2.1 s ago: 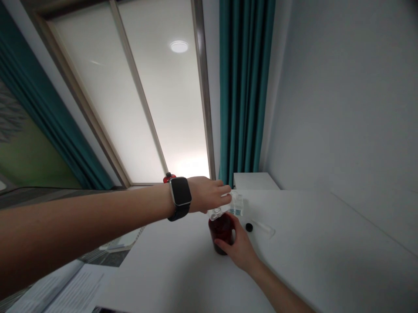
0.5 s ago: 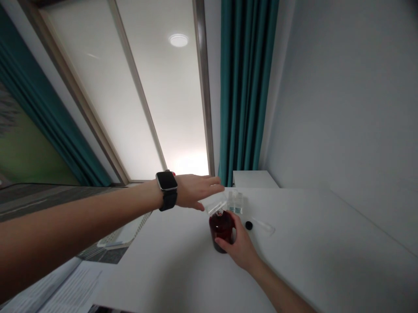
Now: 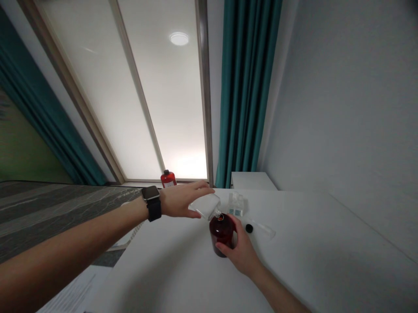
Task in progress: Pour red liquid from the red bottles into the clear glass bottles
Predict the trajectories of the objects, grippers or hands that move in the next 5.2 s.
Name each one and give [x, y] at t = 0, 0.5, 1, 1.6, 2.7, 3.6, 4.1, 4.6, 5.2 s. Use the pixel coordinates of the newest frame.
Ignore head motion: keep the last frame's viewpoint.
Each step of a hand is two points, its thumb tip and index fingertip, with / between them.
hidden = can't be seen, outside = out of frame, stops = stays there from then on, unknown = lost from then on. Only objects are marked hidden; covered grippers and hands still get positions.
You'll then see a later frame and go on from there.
clear square glass bottle: [206, 205] [201, 207] [189, 205] [196, 213] [202, 217] [189, 218] [191, 220] [191, 221] [192, 224]
translucent pump top with tube: [266, 230] [266, 230] [266, 230] [266, 230] [240, 194] [213, 206] [199, 213] hidden hidden
left hand: [199, 215]/[216, 193] [196, 218]/[201, 195] [188, 211]/[188, 204] [195, 221]/[193, 208] [198, 226]/[194, 210] [195, 228]/[187, 204] [195, 230]/[186, 206] [197, 233]/[189, 206] [198, 235]/[190, 208]
right hand: [220, 243]/[226, 216] [220, 243]/[226, 216] [222, 244]/[228, 217] [273, 216]/[270, 209] [238, 195]/[238, 193] [196, 212]/[189, 200] [203, 217]/[197, 213] [203, 218]/[195, 214] [199, 207]/[203, 215]

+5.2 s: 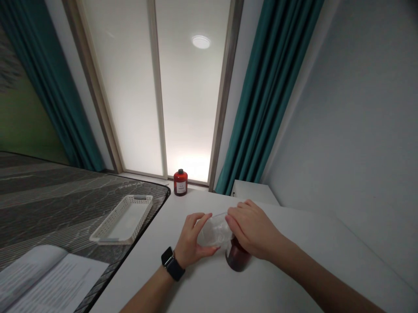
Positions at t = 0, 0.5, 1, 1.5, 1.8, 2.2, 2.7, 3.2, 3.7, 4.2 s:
clear square glass bottle: [212, 231] [213, 228] [212, 227] [212, 227] [212, 228] [206, 223] [207, 224] [209, 221] stops
black screw cap: [263, 243] [263, 243] [263, 243] [263, 243] [263, 243] [263, 243] [263, 243] [263, 243] [266, 243] [255, 226]
translucent pump top with tube: hidden [228, 222] hidden hidden hidden [221, 217] [220, 219] [217, 222] [218, 218] [213, 217]
left hand: [216, 243]/[211, 213] [216, 241]/[210, 211] [217, 240]/[209, 212] [216, 239]/[208, 211] [216, 239]/[208, 212] [214, 233]/[203, 214] [213, 234]/[201, 216] [208, 230]/[202, 216] [210, 230]/[208, 212] [240, 256]/[232, 217]
right hand: [228, 216]/[229, 224] [225, 226]/[226, 214] [223, 227]/[225, 219] [236, 228]/[222, 227] [226, 228]/[223, 223] [219, 222]/[219, 217] [214, 223]/[216, 219] [264, 229]/[264, 226] [264, 245]/[261, 243] [256, 232]/[252, 225]

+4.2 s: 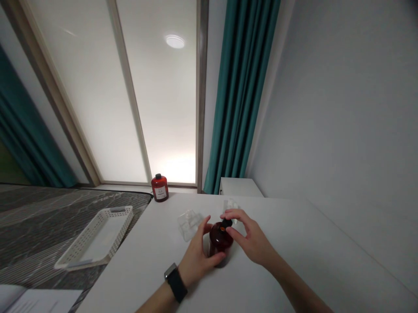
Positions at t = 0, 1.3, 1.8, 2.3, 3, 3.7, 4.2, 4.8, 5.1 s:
red bottle with white label: [220, 243] [220, 245] [221, 245] [220, 244] [221, 244] [224, 252] [225, 250] [222, 222] [207, 187]
black screw cap: [227, 223] [222, 227] [223, 228] [222, 228] [221, 229] [224, 236] [229, 235] [227, 193] [215, 166]
left hand: [219, 254]/[210, 217] [226, 260]/[218, 228] [227, 262]/[219, 228] [226, 260]/[219, 229] [227, 258]/[216, 230] [231, 271]/[224, 234] [230, 274]/[223, 233] [191, 225]/[195, 218] [155, 193]/[146, 188]
right hand: [230, 228]/[226, 222] [225, 231]/[217, 228] [227, 235]/[222, 232] [221, 226]/[228, 226] [225, 234]/[221, 231] [228, 240]/[227, 238] [234, 245]/[237, 226] [225, 220]/[224, 207] [212, 182]/[212, 180]

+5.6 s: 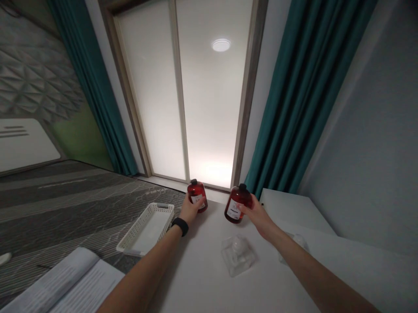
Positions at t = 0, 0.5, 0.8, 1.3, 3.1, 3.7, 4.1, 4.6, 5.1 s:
red bottle with white label: [238, 204] [208, 197] [203, 194] stops
red bottle with white label: [197, 197] [184, 232] [189, 233] [193, 234] [265, 266] [270, 271] stops
clear square glass bottle: [296, 248] [296, 248] [296, 248] [296, 248] [303, 282] outside outside outside outside
black screw cap: [242, 187] [207, 185] [202, 182] stops
black screw cap: [194, 182] [184, 215] [189, 218] [192, 218] [270, 246] [275, 251] stops
translucent pump top with tube: hidden hidden hidden hidden [305, 274] [302, 312] outside hidden hidden
left hand: [204, 196]/[198, 191] [191, 246]/[189, 221] [197, 249]/[193, 222] [198, 253]/[197, 223] [269, 292]/[263, 248] outside outside outside/[289, 308] outside/[283, 303]
right hand: [237, 203]/[240, 195] [205, 203]/[208, 189] [201, 205]/[202, 192] [208, 206]/[209, 195] [306, 301]/[302, 258] outside/[299, 289] outside outside outside

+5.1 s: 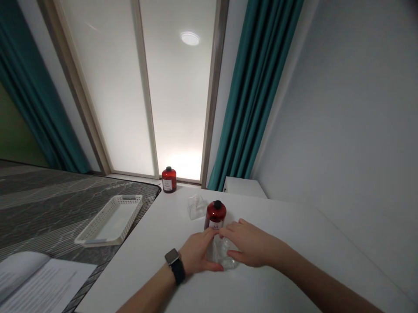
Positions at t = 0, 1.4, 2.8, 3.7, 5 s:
black screw cap: [217, 204] hidden [217, 204] [236, 203] [247, 217]
left hand: [222, 273]/[222, 236] [222, 222]/[218, 201] [222, 222]/[218, 201] [219, 222]/[216, 201] [218, 219]/[214, 201]
right hand: [227, 248]/[221, 240] [214, 203]/[213, 204] [219, 206]/[214, 207] [235, 205]/[233, 204] [272, 217]/[258, 211]

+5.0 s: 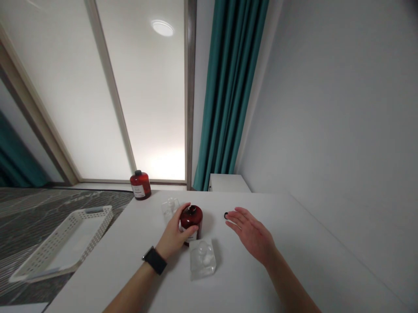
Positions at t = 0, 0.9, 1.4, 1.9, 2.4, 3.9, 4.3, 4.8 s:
translucent pump top with tube: [204, 252] [205, 252] [204, 252] [203, 253] [198, 251] [197, 251] [197, 241] [186, 236]
left hand: [194, 225]/[190, 204] [198, 276]/[198, 248] [197, 278]/[197, 243] [193, 270]/[195, 237] [188, 259]/[192, 234] [187, 262]/[192, 235] [198, 249]/[201, 234] [187, 241]/[188, 229]
right hand: [248, 216]/[235, 210] [218, 235]/[214, 234] [197, 259]/[196, 250] [209, 277]/[203, 231] [205, 279]/[201, 244] stops

